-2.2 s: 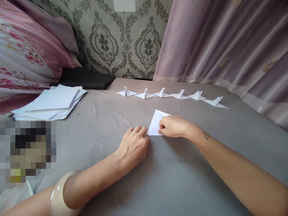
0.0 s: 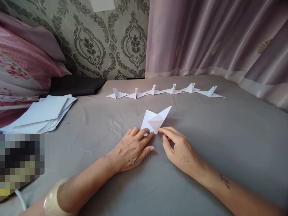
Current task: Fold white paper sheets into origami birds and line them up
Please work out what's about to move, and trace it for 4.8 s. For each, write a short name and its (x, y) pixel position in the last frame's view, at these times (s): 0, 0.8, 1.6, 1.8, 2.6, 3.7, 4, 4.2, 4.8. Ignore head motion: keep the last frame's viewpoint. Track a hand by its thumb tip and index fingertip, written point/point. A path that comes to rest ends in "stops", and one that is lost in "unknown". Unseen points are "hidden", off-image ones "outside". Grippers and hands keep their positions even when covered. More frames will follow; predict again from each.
partly folded white origami paper: (155, 121) (152, 122) (151, 122) (150, 122) (148, 122) (161, 122) (155, 126) (146, 122) (143, 121)
left hand: (153, 149)/(155, 134) (148, 147)/(151, 143) (142, 134)/(140, 138) (141, 134)/(139, 139) (132, 127)/(134, 127) (139, 145)/(157, 136) (140, 134)/(150, 132) (141, 133)/(146, 132) (146, 136)/(145, 137)
right hand: (166, 138)/(158, 131) (169, 143)/(157, 131) (159, 145)/(152, 135) (155, 147)/(151, 134) (135, 156)/(140, 137) (172, 127)/(173, 119) (170, 124)/(167, 119) (170, 126)/(169, 111) (159, 143)/(158, 132)

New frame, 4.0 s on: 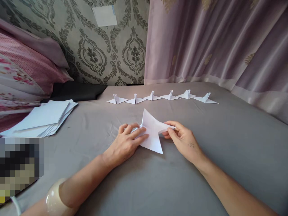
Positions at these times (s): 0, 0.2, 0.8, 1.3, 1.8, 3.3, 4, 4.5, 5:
partly folded white origami paper: (153, 130) (144, 126) (142, 125) (141, 124) (141, 123) (142, 122) (142, 121) (142, 122) (144, 123)
left hand: (138, 138)/(148, 136) (140, 137)/(144, 136) (144, 140)/(143, 141) (145, 140)/(147, 143) (150, 134)/(148, 139) (150, 132)/(147, 139) (151, 132)/(148, 139) (151, 133)/(148, 139) (138, 133)/(138, 134)
right hand: (167, 128)/(164, 123) (167, 130)/(166, 116) (157, 146)/(156, 136) (160, 142)/(158, 139) (161, 134)/(161, 138) (170, 145)/(157, 136) (161, 147)/(157, 134) (175, 136)/(165, 133) (160, 143)/(151, 141)

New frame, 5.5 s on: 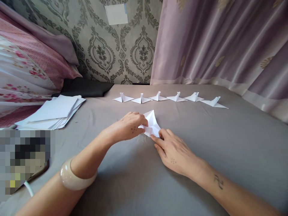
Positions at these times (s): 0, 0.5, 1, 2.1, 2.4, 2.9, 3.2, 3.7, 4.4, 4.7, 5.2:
partly folded white origami paper: (150, 124) (153, 124) (163, 127) (160, 125) (160, 125) (160, 125) (159, 126) (162, 125) stops
left hand: (143, 130)/(145, 129) (145, 126)/(147, 130) (141, 132)/(151, 139) (144, 139)/(146, 144) (144, 139)/(144, 143) (146, 140)/(143, 138) (143, 140)/(143, 136) (155, 146)/(157, 145) (161, 150)/(161, 138) (161, 149)/(161, 138) (158, 145)/(158, 140)
right hand: (158, 145)/(152, 139) (164, 140)/(162, 143) (162, 146)/(159, 146) (158, 136)/(162, 141) (157, 137)/(161, 141) (158, 138)/(160, 138) (159, 138)/(160, 137) (158, 138)/(159, 137) (176, 137)/(172, 130) (176, 138)/(174, 129) (173, 142)/(166, 134)

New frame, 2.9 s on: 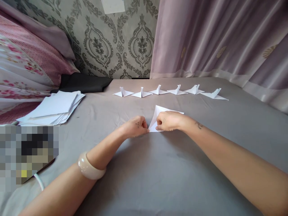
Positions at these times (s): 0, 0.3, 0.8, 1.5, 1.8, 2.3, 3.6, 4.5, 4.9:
left hand: (148, 132)/(145, 130) (145, 132)/(145, 128) (157, 137)/(158, 136) (163, 140)/(163, 129) (163, 140)/(163, 130) (160, 136)/(160, 132) (156, 137)/(160, 134) (152, 130)/(149, 135) (143, 117)/(143, 124)
right hand: (159, 129)/(162, 130) (160, 129)/(161, 129) (160, 130)/(161, 129) (177, 128)/(173, 121) (178, 129)/(175, 121) (175, 133)/(168, 126) (171, 137)/(162, 129) (166, 142)/(159, 131) (157, 144)/(154, 131)

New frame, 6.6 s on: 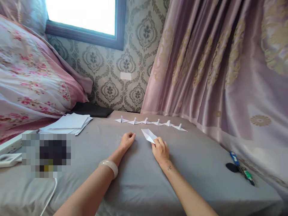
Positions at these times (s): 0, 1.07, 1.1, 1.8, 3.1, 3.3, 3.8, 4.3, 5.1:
partly folded white origami paper: (149, 136) (154, 117) (153, 116) (150, 116) (143, 115) (145, 111) (151, 112) (152, 113) (150, 109)
left hand: (135, 133)/(135, 137) (150, 111)/(150, 113) (150, 110)/(150, 112) (151, 108)/(152, 108) (143, 105)/(143, 108) (145, 105)/(146, 108) (151, 107)/(154, 109) (151, 108)/(153, 109) (151, 107)/(153, 107)
right hand: (154, 143)/(152, 143) (156, 114)/(156, 112) (158, 111)/(158, 109) (154, 109)/(151, 107) (144, 118)/(140, 113) (146, 114)/(143, 114) (151, 111)/(151, 110) (157, 108)/(154, 107) (152, 110)/(150, 109)

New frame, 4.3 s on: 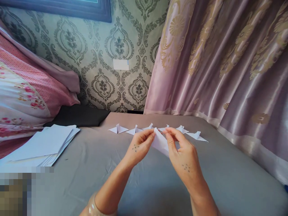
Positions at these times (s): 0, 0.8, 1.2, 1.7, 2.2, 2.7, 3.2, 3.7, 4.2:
partly folded white origami paper: (161, 142) (157, 134) (155, 127) (160, 129) (162, 125) (159, 126) (162, 129) (160, 148) (161, 152)
left hand: (158, 133)/(163, 131) (159, 133)/(162, 130) (144, 125)/(146, 121) (150, 133)/(152, 126) (155, 136)/(158, 126) (157, 141)/(157, 121) (149, 129)/(155, 130) (155, 137)/(161, 132) (160, 141)/(165, 136)
right hand: (170, 136)/(165, 130) (160, 137)/(157, 133) (159, 139)/(161, 128) (161, 137)/(161, 133) (165, 137)/(159, 133) (168, 138)/(163, 133) (188, 144)/(185, 134) (166, 144)/(160, 147) (167, 146)/(156, 140)

